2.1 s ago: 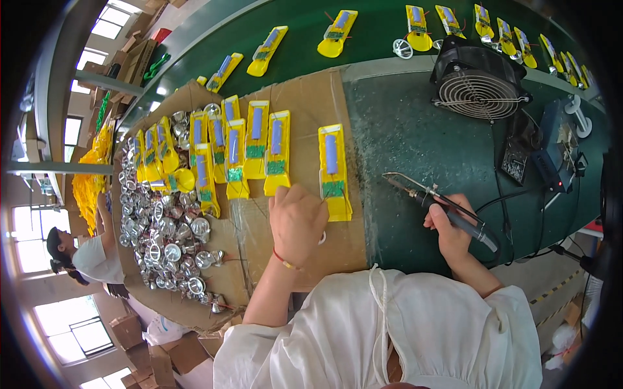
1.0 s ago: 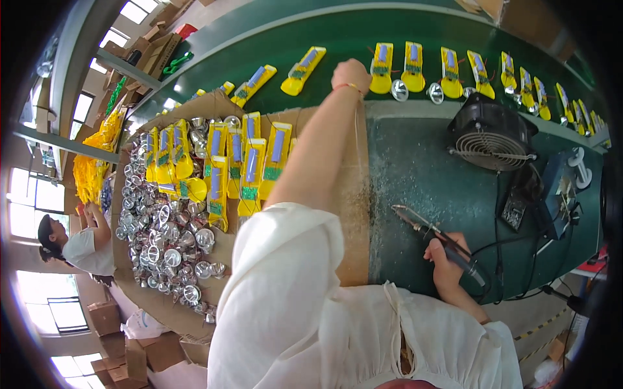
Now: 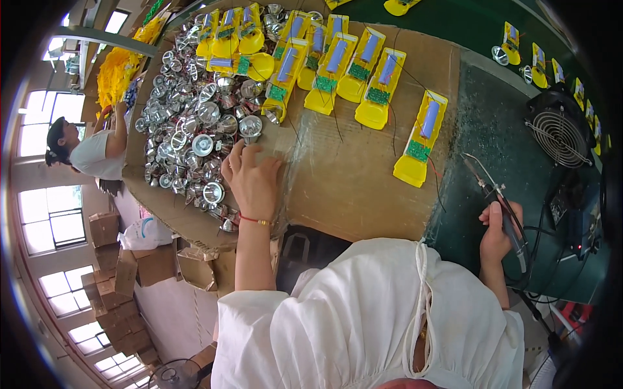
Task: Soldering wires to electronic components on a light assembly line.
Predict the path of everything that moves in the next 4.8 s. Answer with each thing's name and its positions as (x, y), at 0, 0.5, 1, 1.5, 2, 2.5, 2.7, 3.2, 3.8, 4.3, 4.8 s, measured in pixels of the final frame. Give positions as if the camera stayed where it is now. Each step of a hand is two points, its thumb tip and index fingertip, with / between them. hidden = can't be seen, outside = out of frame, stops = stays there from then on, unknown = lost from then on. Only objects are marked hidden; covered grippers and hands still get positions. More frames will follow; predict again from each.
soldering iron: (504, 214) (477, 223) (474, 220) (481, 218) (481, 216) (474, 206) (482, 210) (504, 213) (509, 214) (515, 215) (515, 212)
yellow flashlight housing with battery: (422, 139) (422, 139) (422, 139) (422, 139) (422, 139) (422, 139) (422, 139) (419, 133) (486, 24) stops
yellow flashlight housing with battery: (381, 88) (381, 88) (381, 88) (381, 88) (381, 88) (381, 88) (381, 88) (381, 88) (381, 88) (412, 103) (429, 141)
silver reflector with wires: (323, 177) (390, 189) (393, 190) (393, 190) (386, 188) (386, 189) (386, 189) (385, 192) (476, 43) stops
left hand: (276, 161)/(275, 152) (398, 165)/(393, 162) (406, 165)/(401, 164) (405, 165)/(400, 161) (401, 167)/(396, 164) (401, 159)/(395, 160) (401, 159)/(395, 161) (400, 158)/(394, 162) (456, 27)/(443, 14) (414, 139)/(410, 104) (258, 110)/(221, 104)
right hand: (496, 202)/(499, 198) (462, 210)/(470, 205) (454, 201)/(461, 199) (468, 202)/(473, 199) (465, 201)/(470, 199) (456, 191)/(461, 190) (467, 194)/(470, 191) (496, 197)/(499, 196) (498, 195)/(500, 196) (507, 197)/(507, 194) (509, 196)/(508, 193)

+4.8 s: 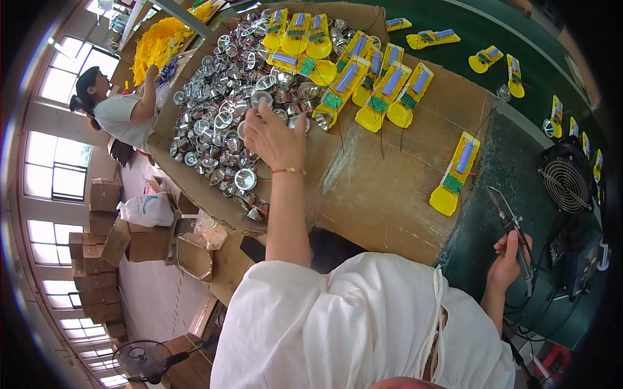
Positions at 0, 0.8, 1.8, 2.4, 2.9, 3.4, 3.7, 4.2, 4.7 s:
soldering iron: (518, 245) (512, 251) (492, 249) (489, 252) (486, 249) (495, 254) (492, 252) (488, 241) (491, 244)
silver reflector with wires: hidden hidden (402, 216) (410, 197) (411, 198) (414, 201) (421, 208) stops
silver reflector with wires: (299, 124) (358, 119) (382, 147) stops
left hand: (305, 115)/(272, 100) (339, 117)/(336, 114) (416, 204)/(416, 195) (426, 191)/(422, 190) (426, 190)/(423, 190) (429, 196)/(424, 184) (425, 198)/(426, 194) (433, 194)/(428, 193) (433, 194)/(428, 195)
right hand: (515, 230)/(514, 228) (508, 237)/(508, 235) (481, 234)/(485, 232) (478, 237)/(483, 235) (473, 233)/(479, 232) (484, 236)/(488, 235) (480, 236)/(485, 234) (476, 224)/(479, 224) (477, 226)/(481, 225)

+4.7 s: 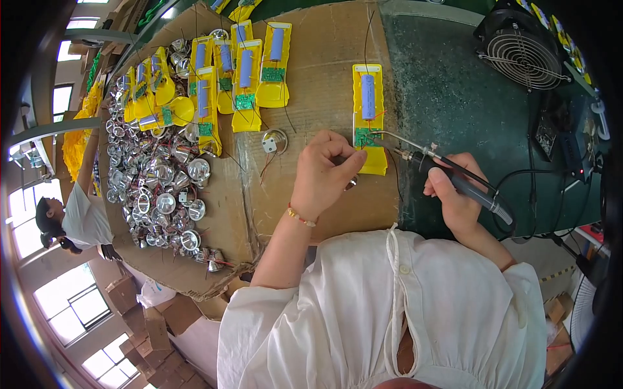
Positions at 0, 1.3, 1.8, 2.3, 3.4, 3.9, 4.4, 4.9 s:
soldering iron: (459, 183) (487, 164) (473, 172) (471, 158) (474, 149) (475, 149) (478, 155) (500, 177)
yellow flashlight housing with battery: (369, 119) (363, 7) outside outside stops
yellow flashlight housing with battery: outside outside outside outside (368, 107) stops
silver reflector with wires: (350, 181) (361, 60) hidden hidden outside stops
silver reflector with wires: (274, 142) hidden hidden hidden (286, 155) (301, 172) (297, 183) (325, 181)
left hand: (362, 154)/(357, 158) (348, 43)/(346, 45) outside outside (291, 157)/(273, 144) (299, 154)/(276, 145) (300, 163)/(300, 148) (326, 141)/(328, 143)
right hand: (432, 169)/(437, 162) (470, 150)/(475, 148) (453, 155)/(456, 151) (454, 143)/(454, 144) (458, 137)/(457, 138) (459, 137)/(459, 137) (461, 139)/(462, 141) (483, 162)/(487, 156)

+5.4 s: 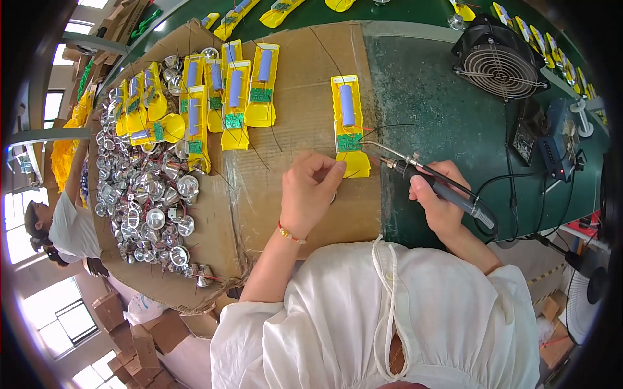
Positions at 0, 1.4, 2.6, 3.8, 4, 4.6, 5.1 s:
soldering iron: (444, 191) (449, 191) (450, 181) (459, 185) (455, 183) (473, 166) (474, 170)
yellow flashlight housing with battery: (340, 4) hidden hidden outside (355, 13) (341, 128) (341, 128)
silver reflector with wires: (332, 197) hidden (342, 190) outside stops
silver reflector with wires: (187, 186) (187, 186) (187, 186) (187, 186) (187, 186) (187, 186) (203, 183)
left hand: (339, 164)/(335, 168) (345, 193)/(345, 185) (342, 158)/(336, 165) (394, 1)/outside (370, 12)/outside (255, 167)/(239, 156) (222, 181)/(198, 171)
right hand: (415, 177)/(421, 172) (426, 180)/(432, 174) (428, 172)/(431, 165) (434, 171)/(441, 168) (433, 173)/(441, 171) (460, 153)/(460, 151) (460, 157)/(459, 156)

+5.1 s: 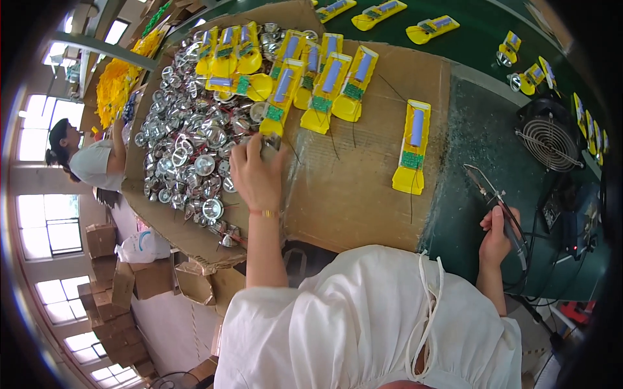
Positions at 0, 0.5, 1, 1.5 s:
soldering iron: (506, 220) (504, 231) (492, 233) (478, 221)
silver reflector with wires: (269, 148) (361, 186) (362, 182) (383, 200)
left hand: (284, 154)/(267, 135) (363, 182)/(351, 166) (382, 187)/(378, 182) (400, 179)/(394, 177)
right hand: (498, 205)/(498, 204) (493, 211)/(494, 208) (476, 217)/(481, 214) (457, 204)/(464, 200)

